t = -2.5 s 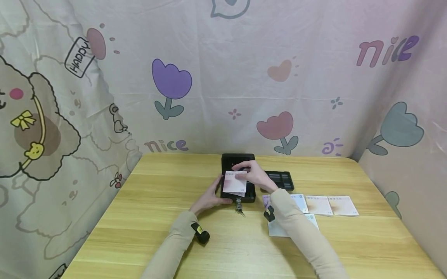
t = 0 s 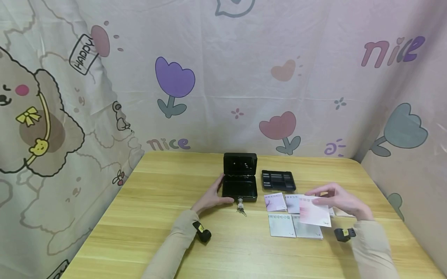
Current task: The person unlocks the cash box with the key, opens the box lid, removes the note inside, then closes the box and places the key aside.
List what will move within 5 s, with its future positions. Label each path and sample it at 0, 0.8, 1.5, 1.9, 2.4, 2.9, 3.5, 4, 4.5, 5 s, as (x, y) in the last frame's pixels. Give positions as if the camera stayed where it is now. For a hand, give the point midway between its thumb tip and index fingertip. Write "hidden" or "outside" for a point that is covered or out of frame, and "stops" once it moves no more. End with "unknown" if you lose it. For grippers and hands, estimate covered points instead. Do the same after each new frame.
pink folded banknote: (314, 211) (335, 221) (337, 227) (335, 228) (334, 227) (330, 226) stops
right hand: (309, 202) (327, 211) (329, 213) (327, 213) (327, 213) (332, 208) (330, 196) (326, 190) (311, 185) (295, 183)

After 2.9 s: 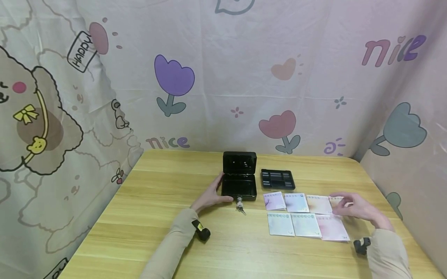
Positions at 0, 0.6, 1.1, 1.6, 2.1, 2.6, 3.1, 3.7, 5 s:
right hand: (331, 207) (329, 195) (325, 189) (310, 184) (295, 182) (284, 180) (277, 178) (276, 176) (273, 180)

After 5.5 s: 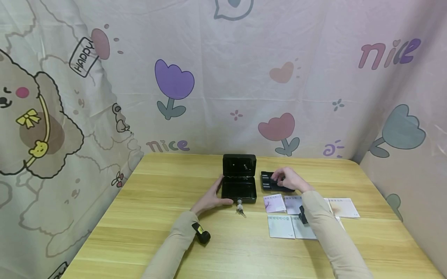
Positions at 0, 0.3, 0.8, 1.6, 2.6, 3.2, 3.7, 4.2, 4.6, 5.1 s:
black coin tray: (277, 181) (277, 181) (277, 181) (278, 180) (276, 179) (270, 180) (261, 182) (252, 183) (246, 183) (242, 185)
right hand: (273, 183) (274, 184) (274, 184) (276, 183) (274, 183) (267, 185) (257, 186) (249, 186) (243, 187) (239, 188)

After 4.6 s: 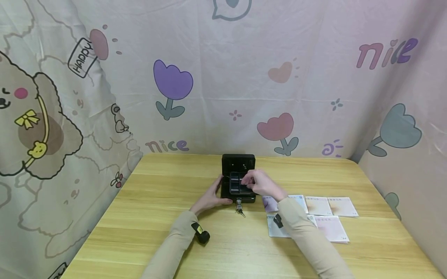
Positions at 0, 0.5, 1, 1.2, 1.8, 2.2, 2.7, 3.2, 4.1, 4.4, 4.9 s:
black coin tray: (245, 183) (241, 184) (239, 187) stops
right hand: (242, 187) (238, 187) (235, 187) (234, 187) (233, 188) (233, 189) (233, 190) (232, 188) (243, 168) (251, 161) (256, 160)

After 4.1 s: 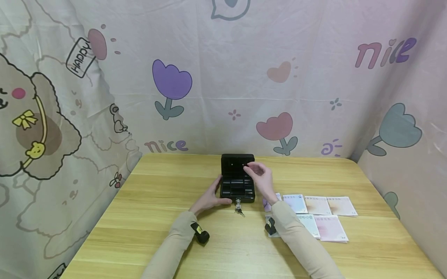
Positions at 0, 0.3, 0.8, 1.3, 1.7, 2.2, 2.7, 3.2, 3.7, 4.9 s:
black cash box: (237, 178) (237, 178) (237, 178) (237, 178) (237, 179) (237, 180) (237, 184) (237, 187) stops
right hand: (242, 167) (250, 161) (255, 160) (256, 160) (255, 161) (256, 163) (252, 171) (251, 179) (251, 185) (251, 189)

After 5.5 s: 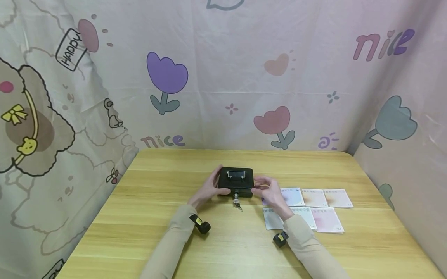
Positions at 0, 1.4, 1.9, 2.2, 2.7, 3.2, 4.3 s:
right hand: (249, 187) (234, 197) (232, 198) (231, 198) (231, 199) (232, 199) (234, 202)

